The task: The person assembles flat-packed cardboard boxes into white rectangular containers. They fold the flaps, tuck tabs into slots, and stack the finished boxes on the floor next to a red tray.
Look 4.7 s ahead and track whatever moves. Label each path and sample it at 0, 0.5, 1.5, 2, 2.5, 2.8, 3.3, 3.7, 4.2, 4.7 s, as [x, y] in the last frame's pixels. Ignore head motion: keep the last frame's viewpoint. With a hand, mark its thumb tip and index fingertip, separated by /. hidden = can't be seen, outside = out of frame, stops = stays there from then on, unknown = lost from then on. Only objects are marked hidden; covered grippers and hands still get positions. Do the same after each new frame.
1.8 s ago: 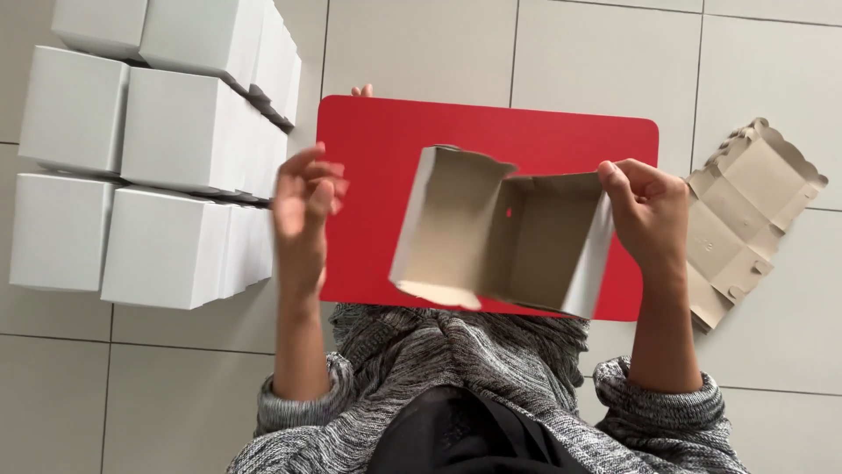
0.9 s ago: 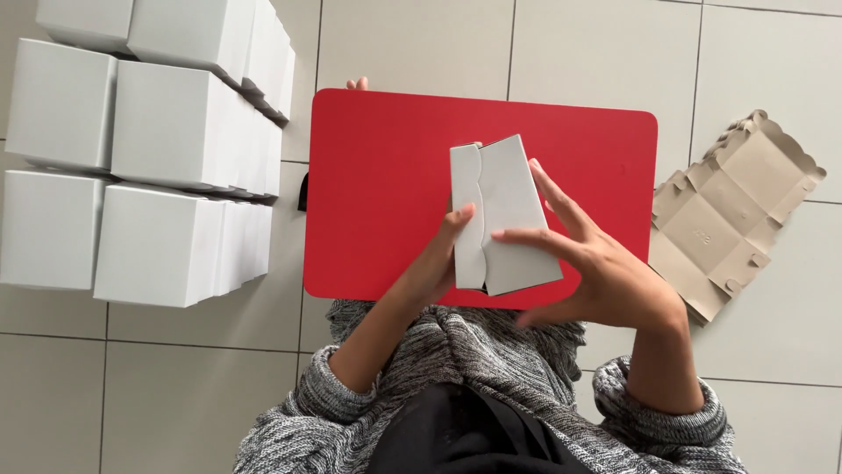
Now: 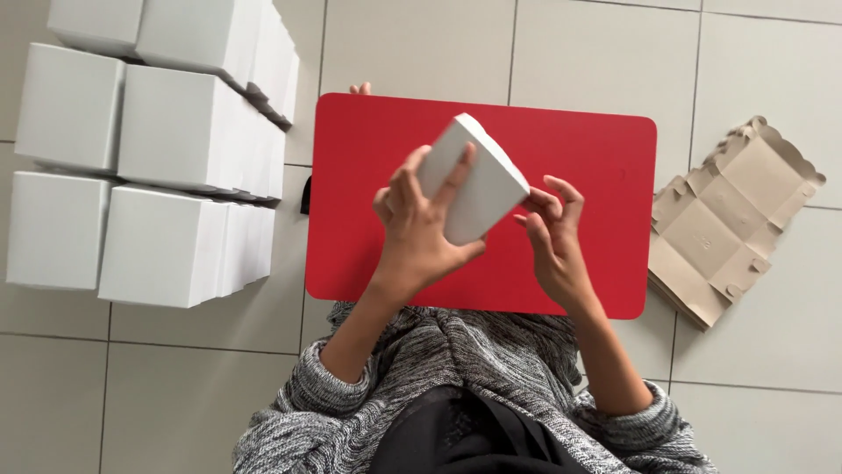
white cardboard box: [471, 179] [454, 208] [249, 34] [302, 43] [31, 214] stops
white and brown foldable cardboard box: [730, 217] [730, 217] [730, 217] [730, 217] [730, 217] [730, 217] [730, 217] [771, 211] [811, 194] outside
left hand: [483, 245]/[469, 151] [465, 252]/[432, 177] [177, 83]/[118, 57] [246, 79]/[199, 52] [233, 170]/[106, 137] [427, 228]/[436, 193] [630, 214]/[644, 195] [630, 202]/[644, 197] [643, 232]/[674, 212] [764, 119]/[796, 89]
right hand: [532, 222]/[550, 178] [498, 209]/[499, 179] outside [356, 9]/outside [383, 129]/[393, 84] [506, 191]/[538, 160] [634, 265]/[672, 245] [639, 277]/[652, 253] [685, 263]/[680, 253] outside

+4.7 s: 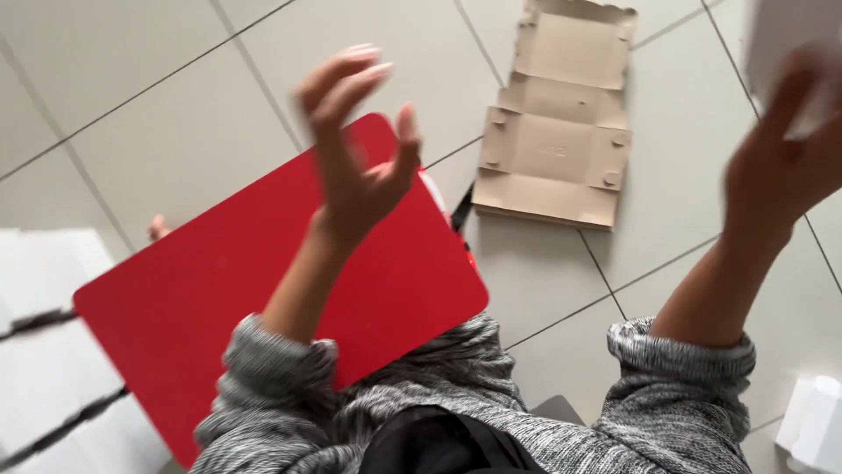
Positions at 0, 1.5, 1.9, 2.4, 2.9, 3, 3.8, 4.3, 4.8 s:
white and brown foldable cardboard box: [796, 59] [270, 274] [262, 308] [288, 294] [286, 299] [283, 301] [314, 283] [275, 288] [185, 346]
left hand: [404, 106]/[378, 78] [329, 413]/[269, 352] [260, 425]/[254, 409] [272, 330]/[235, 300] [265, 328]/[203, 310] [266, 326]/[204, 310] [254, 287]/[231, 262] [181, 301]/[160, 300] [227, 402]/[228, 374]
right hand: [761, 86]/[736, 88] [373, 373]/[337, 329] [378, 347]/[362, 345] [325, 302]/[296, 273] [237, 265]/[219, 230] [241, 279]/[225, 252] [331, 236]/[309, 206] [309, 253]/[303, 248] [246, 346]/[232, 358]

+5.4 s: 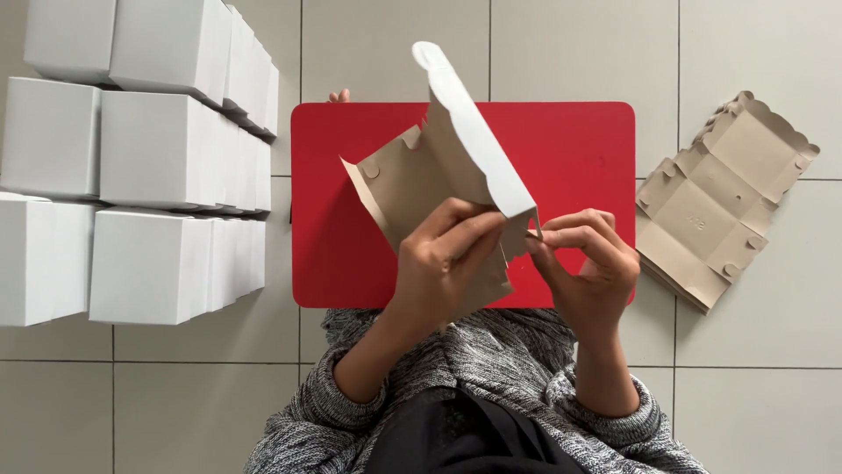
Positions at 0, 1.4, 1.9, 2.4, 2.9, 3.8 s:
white and brown foldable cardboard box: [445, 178] [428, 189] [495, 185] [480, 182] [467, 192] [440, 194]
left hand: [496, 228]/[503, 224] [517, 262]/[517, 233] [459, 257]/[459, 268] [468, 279]/[482, 224] [498, 284]/[500, 243] [485, 288]/[511, 275]
right hand: [524, 232]/[539, 241] [507, 238]/[523, 243] [605, 159]/[607, 111] [530, 232]/[537, 225] [529, 246]/[523, 258] [502, 283]/[503, 226]

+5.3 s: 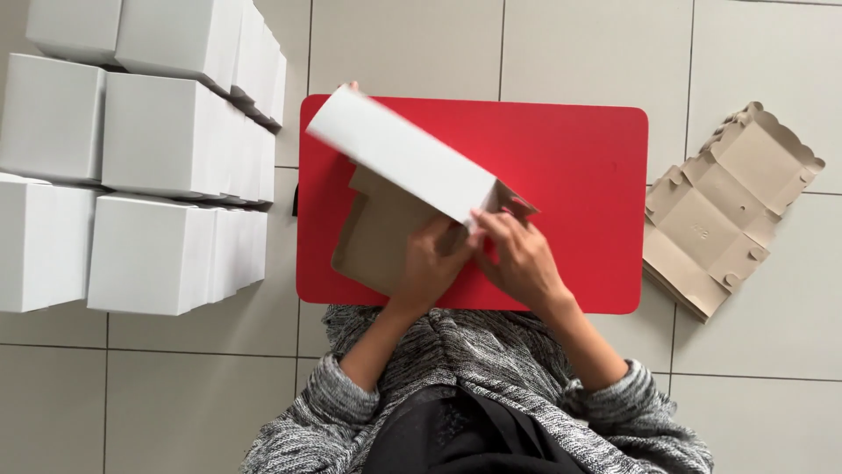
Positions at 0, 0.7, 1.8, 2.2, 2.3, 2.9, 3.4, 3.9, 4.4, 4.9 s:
white and brown foldable cardboard box: [410, 184] [435, 176] [411, 184] [441, 185] [433, 176] [430, 170] [404, 190] [417, 184] [434, 177] [456, 177]
left hand: [478, 229]/[471, 216] [470, 222]/[464, 217] [477, 240]/[486, 231] [494, 263]/[498, 206] [481, 271]/[485, 213] [459, 242]/[470, 227] [468, 241]/[467, 231] [473, 243]/[471, 241] [490, 254]/[488, 243] [457, 231]/[492, 229]
right hand: [473, 242]/[477, 210] [518, 236]/[526, 236] [492, 231]/[500, 235] [492, 221]/[519, 226] [499, 217]/[529, 220] [488, 241]/[489, 241] [491, 243]/[489, 241] [491, 246]/[489, 248] [485, 249]/[492, 246] [608, 266]/[557, 200]

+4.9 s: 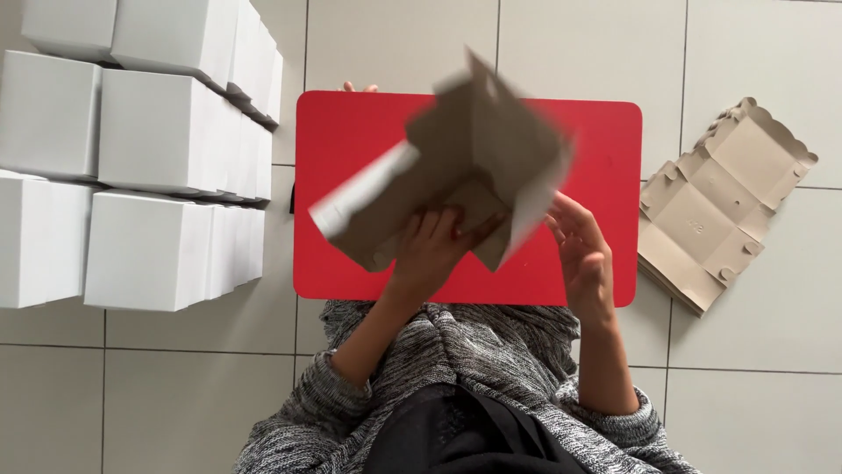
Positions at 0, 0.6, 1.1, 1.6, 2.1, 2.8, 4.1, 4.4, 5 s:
white and brown foldable cardboard box: [454, 171] [471, 208] [469, 203] [469, 200] [478, 192] [456, 205] [458, 195] [450, 204] [463, 194]
left hand: [455, 225]/[490, 223] [543, 280]/[539, 272] [491, 227]/[492, 235] [440, 167]/[452, 179] [444, 184]/[441, 190] [462, 197]/[471, 200] [512, 236]/[502, 201] [496, 225]/[495, 206] [506, 218]/[498, 202]
right hand: [605, 257]/[554, 193] [559, 234]/[561, 187] [550, 205]/[547, 189] [550, 197]/[545, 178] [560, 168]/[563, 137] [482, 193]/[489, 189] [475, 200]/[474, 176] [473, 213]/[480, 179] [523, 217]/[528, 222]

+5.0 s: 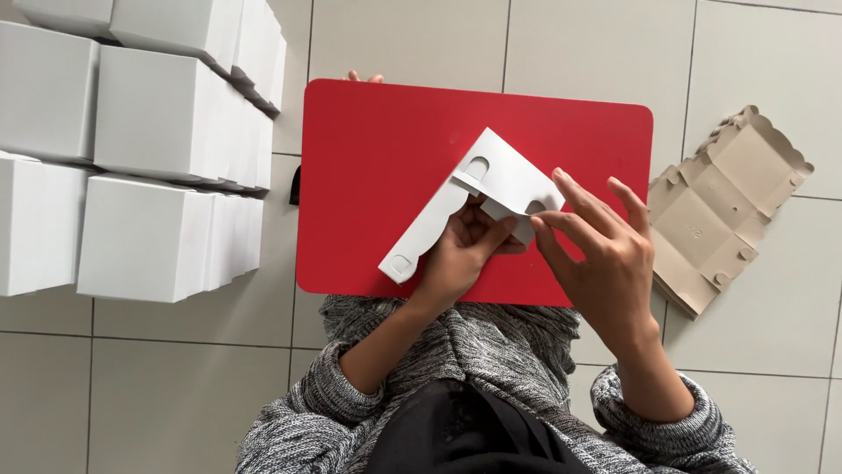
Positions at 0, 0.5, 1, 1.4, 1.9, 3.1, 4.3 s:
white and brown foldable cardboard box: [476, 195] [478, 192] [484, 182] [503, 257] [513, 263] [471, 178] [421, 191]
left hand: [518, 221]/[509, 204] [508, 219]/[501, 198] [508, 291]/[520, 231] [375, 184]/[407, 168] [482, 229]/[505, 223] [491, 239]/[476, 146] [407, 245]/[351, 196]
right hand: [538, 220]/[543, 226] [527, 226]/[532, 229] [536, 219]/[539, 196] [594, 181]/[608, 224] [522, 221]/[535, 174] [527, 237]/[535, 184] [481, 194]/[476, 173]

